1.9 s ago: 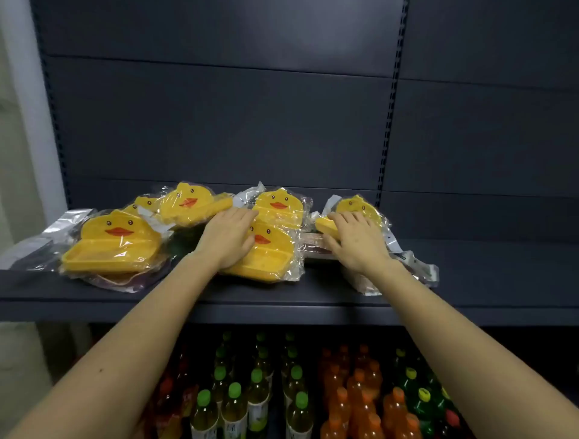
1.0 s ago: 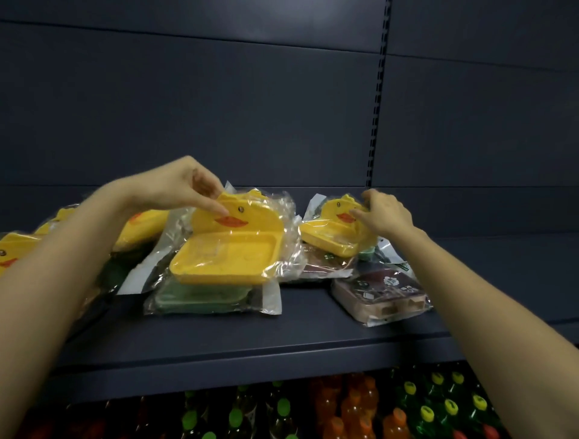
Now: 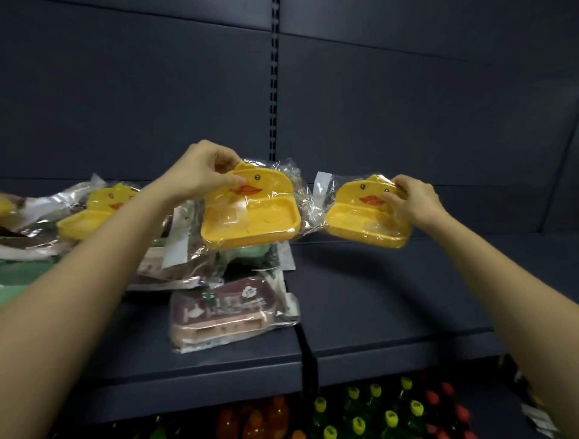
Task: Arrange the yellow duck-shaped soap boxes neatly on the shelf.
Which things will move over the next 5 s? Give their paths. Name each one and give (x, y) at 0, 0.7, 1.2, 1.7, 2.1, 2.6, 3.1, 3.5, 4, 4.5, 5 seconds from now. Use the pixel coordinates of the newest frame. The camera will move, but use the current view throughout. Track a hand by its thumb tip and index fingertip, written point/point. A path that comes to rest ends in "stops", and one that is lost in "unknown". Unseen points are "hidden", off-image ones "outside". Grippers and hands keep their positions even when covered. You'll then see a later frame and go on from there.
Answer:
yellow duck soap box: (252, 208) (316, 240) (314, 243) (313, 237) stops
yellow duck soap box: (369, 213) (426, 215) (394, 233) (389, 239) stops
dark brown striped soap box: (226, 312) (226, 312) (226, 312) (226, 312) (226, 312) (226, 312) (237, 311) (288, 277) (290, 271) (316, 278) (459, 276)
light brown striped soap box: (176, 264) (176, 264) (176, 264) (176, 264) (176, 264) (176, 264) (176, 264) (176, 264) (183, 267) (184, 257) (308, 248)
left hand: (251, 180)/(248, 177) (308, 219)/(309, 215) (316, 223)/(307, 221) (264, 195)/(251, 201) (163, 214)/(148, 228) (117, 219)/(105, 237) (115, 223)/(94, 248) (139, 238)/(86, 260) (162, 262)/(131, 260) (145, 235)/(133, 227) (282, 228)/(272, 222)
right hand: (381, 190)/(384, 188) (428, 197)/(423, 197) (395, 216)/(394, 216) (355, 203)/(353, 185) (277, 213)/(274, 204) (231, 279)/(283, 300) (259, 281)/(277, 290) (302, 227)/(318, 223) (311, 221)/(326, 217) (343, 236)/(363, 247) (460, 237)/(476, 247)

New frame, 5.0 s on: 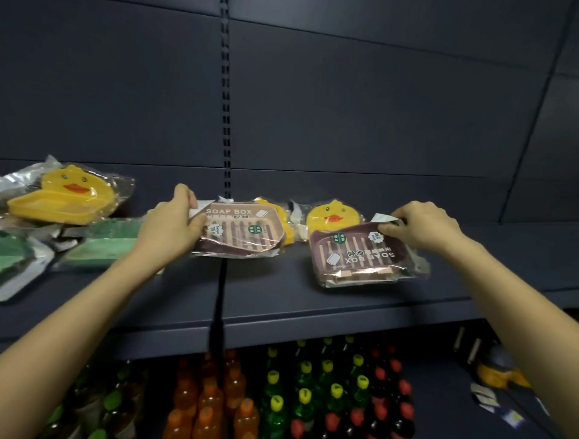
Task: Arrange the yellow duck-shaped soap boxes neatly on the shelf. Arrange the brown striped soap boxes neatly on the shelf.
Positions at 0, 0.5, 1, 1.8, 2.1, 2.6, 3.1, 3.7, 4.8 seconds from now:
dark brown striped soap box: (362, 256) (472, 257) (504, 224) (462, 224) (450, 227) stops
light brown striped soap box: (240, 229) (367, 226) (406, 220) (411, 229) stops
left hand: (204, 209)/(192, 203) (341, 205)/(331, 199) (386, 199)/(379, 194) (383, 216)/(379, 199) (388, 206)/(377, 196) (339, 234)/(321, 227) (161, 300)/(123, 287) outside outside
right hand: (377, 222)/(390, 231) (486, 230)/(499, 245) (515, 206)/(521, 211) (468, 209)/(469, 213) (455, 212)/(457, 212) (391, 200)/(375, 200) (287, 236)/(275, 240) (175, 236)/(166, 236) (86, 181)/(107, 160)

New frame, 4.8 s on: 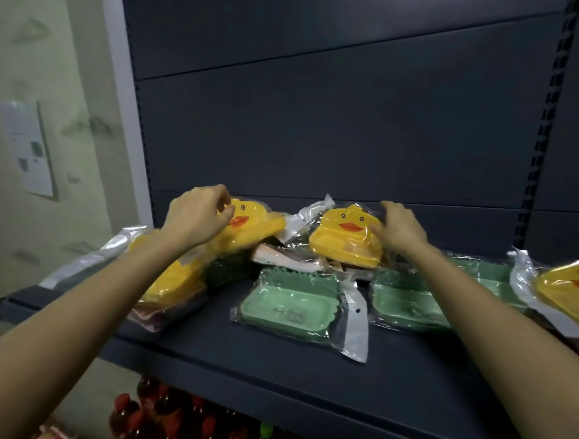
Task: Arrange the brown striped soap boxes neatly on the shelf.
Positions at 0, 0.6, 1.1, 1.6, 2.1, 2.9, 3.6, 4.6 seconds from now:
yellow duck soap box: (246, 226) (237, 228) (250, 194) (436, 220) outside outside stops
yellow duck soap box: (347, 237) (355, 215) (421, 223) outside outside outside outside outside
left hand: (236, 200)/(229, 198) (229, 195)/(221, 185) (255, 168)/(249, 163) (448, 180)/(438, 168) outside outside outside/(561, 258) (301, 242)/(301, 239)
right hand: (369, 222)/(384, 199) (367, 185)/(373, 179) (447, 185)/(452, 181) outside outside outside outside (422, 286)/(423, 267)

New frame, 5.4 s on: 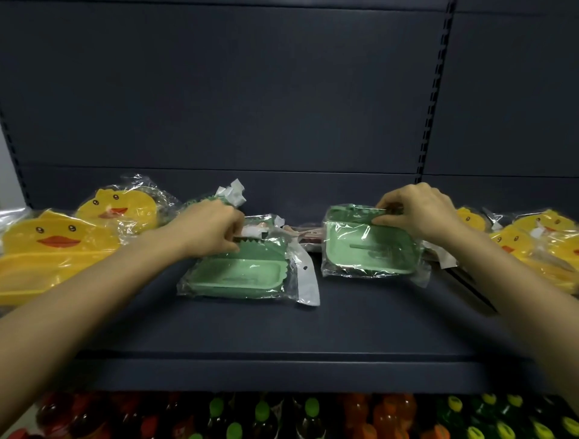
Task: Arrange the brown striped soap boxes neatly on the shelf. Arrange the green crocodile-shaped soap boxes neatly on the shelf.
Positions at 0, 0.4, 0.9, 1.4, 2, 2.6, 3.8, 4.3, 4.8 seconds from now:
green crocodile soap box: (239, 270) (243, 272) (278, 246) (461, 240) outside outside outside outside outside
green crocodile soap box: (371, 243) (375, 245) (428, 234) outside outside outside outside outside outside
left hand: (240, 244)/(238, 231) (243, 250)/(248, 240) (280, 219)/(289, 211) (468, 204)/(467, 189) outside outside outside outside outside
right hand: (369, 216)/(373, 204) (376, 216)/(379, 205) (425, 203)/(426, 192) outside outside outside outside outside outside

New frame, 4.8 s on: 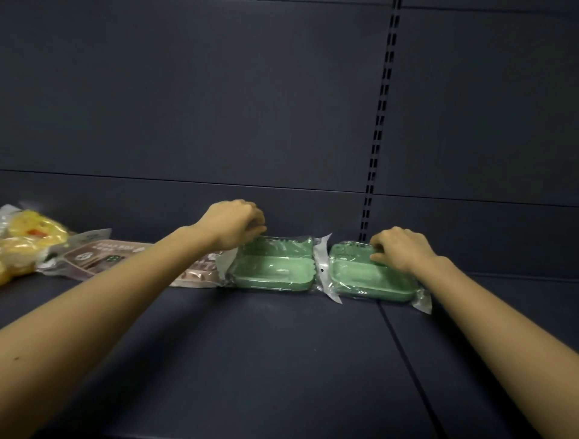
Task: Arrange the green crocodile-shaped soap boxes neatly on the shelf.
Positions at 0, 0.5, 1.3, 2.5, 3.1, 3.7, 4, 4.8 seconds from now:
green crocodile soap box: (373, 273) (386, 265) stops
left hand: (267, 223)/(265, 218) (88, 214)/(88, 214) outside outside outside outside outside outside
right hand: (369, 252)/(375, 252) (216, 222)/(216, 205) outside outside outside outside outside outside

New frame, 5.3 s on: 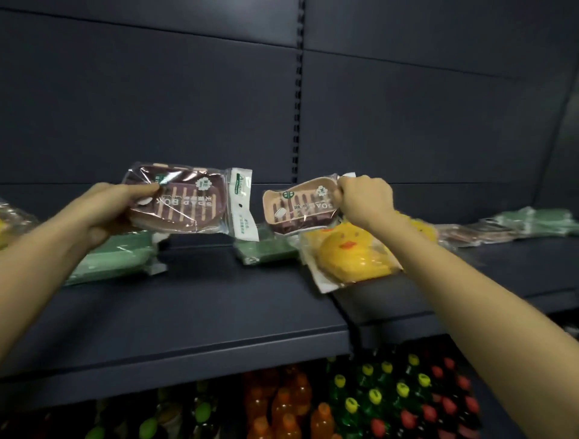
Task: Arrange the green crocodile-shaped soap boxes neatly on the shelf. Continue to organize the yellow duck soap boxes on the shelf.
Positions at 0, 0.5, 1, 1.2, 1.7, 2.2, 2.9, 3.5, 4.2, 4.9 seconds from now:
dark brown striped soap box: (179, 199) (376, 226) (474, 228) (494, 232) (488, 246) (513, 252) (521, 253) hidden hidden hidden
light brown striped soap box: (302, 206) (502, 245) outside outside (577, 231) (547, 248) outside hidden hidden hidden
left hand: (160, 186)/(160, 194) (348, 212)/(348, 219) (452, 215)/(439, 219) (467, 218)/(463, 220) (464, 236)/(439, 233) (478, 236)/(460, 224) (478, 258)/(454, 245) (372, 337)/(325, 319) (79, 372)/(39, 361) (2, 247)/outside
right hand: (340, 181)/(343, 183) (543, 220)/(553, 234) outside outside outside (553, 237)/(558, 245) (502, 234)/(491, 231) (392, 268)/(376, 267) (199, 271)/(189, 271) (141, 241)/(153, 221)

